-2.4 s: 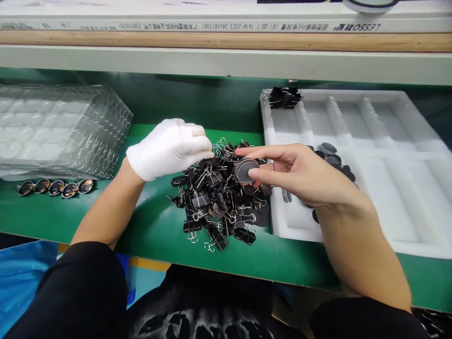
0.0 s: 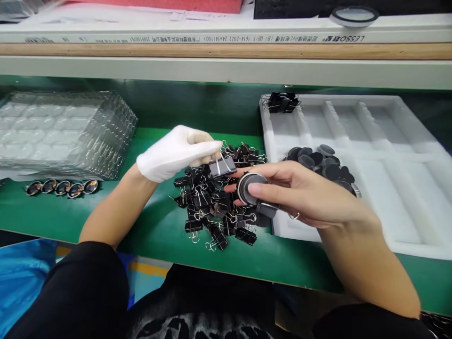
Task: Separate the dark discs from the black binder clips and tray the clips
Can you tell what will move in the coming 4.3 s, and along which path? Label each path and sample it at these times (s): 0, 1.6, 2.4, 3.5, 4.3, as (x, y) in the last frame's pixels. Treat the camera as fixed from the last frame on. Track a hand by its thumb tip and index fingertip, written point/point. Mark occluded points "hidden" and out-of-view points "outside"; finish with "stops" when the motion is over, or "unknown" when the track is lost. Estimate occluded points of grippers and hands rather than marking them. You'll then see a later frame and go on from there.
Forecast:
dark round disc: (253, 188) (262, 167) hidden hidden hidden
round metal watch case: (250, 187) (260, 164) hidden hidden hidden
black binder clip: (267, 209) (281, 166) hidden hidden hidden
black binder clip: (222, 168) (246, 165) hidden hidden hidden
left hand: (224, 145)/(214, 161) (238, 159)/(227, 183) (225, 158)/(225, 160) (82, 178)/(84, 193) (145, 210)/(135, 194)
right hand: (241, 193)/(234, 191) (256, 168)/(254, 167) unknown

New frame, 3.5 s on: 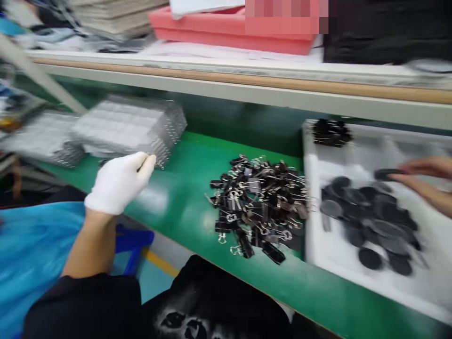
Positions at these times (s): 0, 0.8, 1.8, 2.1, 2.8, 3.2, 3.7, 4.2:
dark round disc: hidden (294, 203) (345, 156) (332, 165) (314, 181) (318, 176) (297, 179) (223, 144)
round metal watch case: hidden (178, 189) (341, 157) (329, 166) (313, 178) (319, 174) (296, 181) (222, 145)
black binder clip: hidden hidden hidden (260, 182) (313, 160) (325, 152) (232, 148) (200, 152)
left hand: (149, 160)/(145, 172) (183, 198)/(175, 183) (255, 177)/(238, 171) (250, 185)/(235, 181) (298, 138)/(286, 154) (352, 96)/(303, 140) (243, 123)/(224, 144) (212, 122)/(197, 139)

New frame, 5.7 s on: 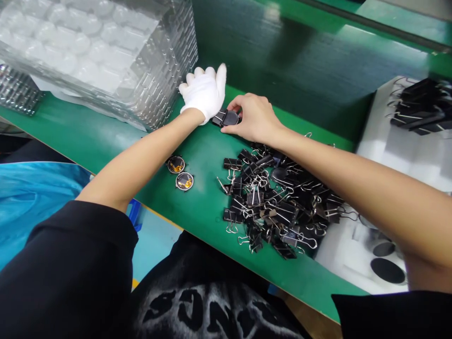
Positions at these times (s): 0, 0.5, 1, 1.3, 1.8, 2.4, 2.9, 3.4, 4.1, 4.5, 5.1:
dark round disc: (232, 119) (229, 121) (231, 119) (230, 119) (226, 122) (218, 119) (219, 118) (227, 117) (233, 107) (310, 125) hidden
round metal watch case: (232, 120) (229, 122) (231, 120) (230, 121) (226, 123) (218, 120) (220, 119) (227, 118) (233, 108) (309, 127) hidden
black binder clip: (220, 118) (219, 115) (219, 116) (218, 118) (214, 120) (208, 119) (210, 120) (217, 118) (221, 110) (293, 125) hidden
black binder clip: hidden (262, 141) (262, 141) (266, 140) (292, 125) (233, 119) (233, 118) (237, 116) (252, 102) (397, 136) hidden
left hand: (237, 108)/(222, 64) (222, 63)/(214, 74) (219, 127)/(222, 113) (219, 127)/(220, 112) (216, 129)/(215, 115) (209, 126)/(204, 116) (208, 126)/(206, 116) (217, 126)/(214, 114) (225, 96)/(217, 115) (240, 105)/(242, 112) (241, 118)/(240, 117)
right hand: (218, 131)/(225, 114) (256, 129)/(264, 126) (265, 138)/(276, 127) (264, 133)/(268, 134) (289, 114)/(287, 120) (226, 112)/(240, 118) (228, 73)/(231, 77) (235, 73)/(236, 74) (234, 106)/(236, 98) (331, 132)/(321, 119) unknown

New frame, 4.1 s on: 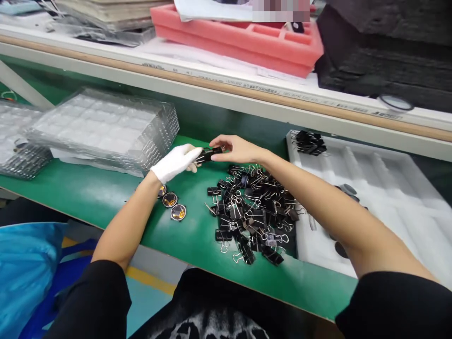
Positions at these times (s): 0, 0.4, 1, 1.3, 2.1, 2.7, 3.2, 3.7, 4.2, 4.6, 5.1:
dark round disc: (208, 154) (253, 159) hidden hidden hidden hidden hidden hidden hidden hidden hidden
round metal watch case: (208, 155) (253, 160) hidden hidden hidden hidden hidden hidden hidden hidden hidden
black binder clip: (201, 157) (244, 160) hidden hidden hidden hidden hidden hidden hidden hidden hidden
black binder clip: (217, 152) (274, 158) hidden hidden hidden hidden hidden hidden hidden hidden hidden
dark round disc: hidden hidden hidden hidden (326, 186) (294, 198) (283, 184) (306, 178) (318, 185) (320, 181) (309, 186)
round metal watch case: (178, 212) (178, 212) (178, 212) (178, 212) (189, 196) (262, 190) (285, 185) (309, 179) (325, 187) (324, 184) (313, 187)
black binder clip: hidden hidden hidden hidden hidden hidden hidden (235, 170) (293, 170) (283, 173) (289, 182)
left hand: (203, 150)/(199, 160) (212, 153)/(214, 157) (214, 160)/(214, 159) (207, 167)/(205, 165) (193, 202)/(189, 192) (263, 199)/(255, 179) (263, 174)/(252, 163) (239, 163)/(227, 163) (282, 168)/(264, 177) (275, 180)/(256, 183) (281, 186)/(259, 190)
right hand: (209, 154)/(210, 149) (263, 161)/(258, 156) unknown

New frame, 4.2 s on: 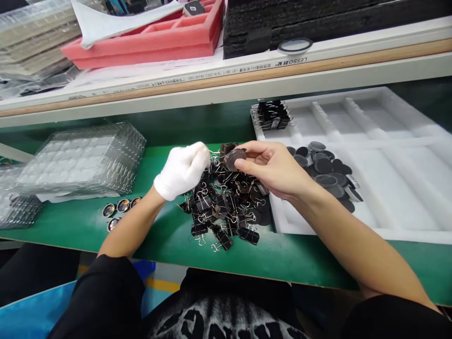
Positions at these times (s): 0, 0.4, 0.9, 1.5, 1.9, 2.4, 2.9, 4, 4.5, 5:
dark round disc: (236, 159) (244, 154) (240, 161) (237, 157) (198, 154) (214, 197) (212, 198) (217, 159) (221, 166) (269, 142)
round metal watch case: (235, 160) (243, 156) (239, 162) (237, 158) (197, 156) (211, 198) (210, 199) (215, 160) (220, 168) (268, 143)
black binder clip: (225, 151) (217, 156) (224, 164) (225, 159) (184, 152) (205, 190) (204, 188) (204, 158) (211, 165) (259, 144)
black binder clip: hidden hidden hidden hidden (236, 169) (210, 168) (217, 167) (230, 158) (232, 163) (280, 137)
left hand: (211, 153)/(204, 166) (211, 165)/(196, 174) (215, 170)/(200, 180) (218, 158)/(212, 161) (176, 128)/(183, 156) (214, 175)/(204, 177) (210, 168)/(196, 180) (207, 158)/(196, 171) (203, 164)/(206, 161) (209, 170)/(219, 156)
right hand: (230, 165)/(229, 157) (235, 161)/(234, 155) (233, 168)/(234, 158) (231, 165)/(231, 154) (239, 172)/(235, 169) (215, 183)/(219, 164) (224, 175)/(225, 160) (234, 157)/(238, 155) (237, 160)/(230, 143) (270, 146)/(269, 133)

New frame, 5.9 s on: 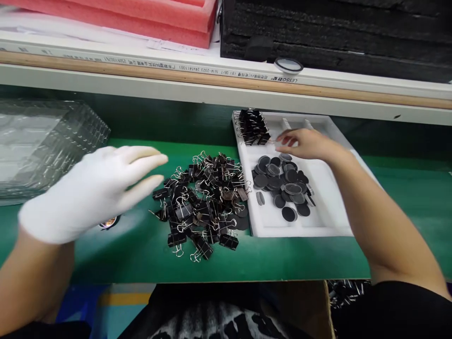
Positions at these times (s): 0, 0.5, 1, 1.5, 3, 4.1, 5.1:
dark round disc: hidden hidden (203, 186) (213, 179) (222, 191) (232, 161) (243, 157)
round metal watch case: (108, 221) (108, 218) (188, 185) (211, 182) (222, 194) (232, 164) (241, 160)
black binder clip: hidden hidden hidden hidden (215, 176) (218, 165) (251, 168)
left hand: (157, 181)/(164, 166) (113, 232)/(114, 208) (196, 192)/(184, 170) (222, 195)/(214, 162) (208, 190)/(180, 191) (213, 176)/(197, 190) (179, 175)/(173, 167)

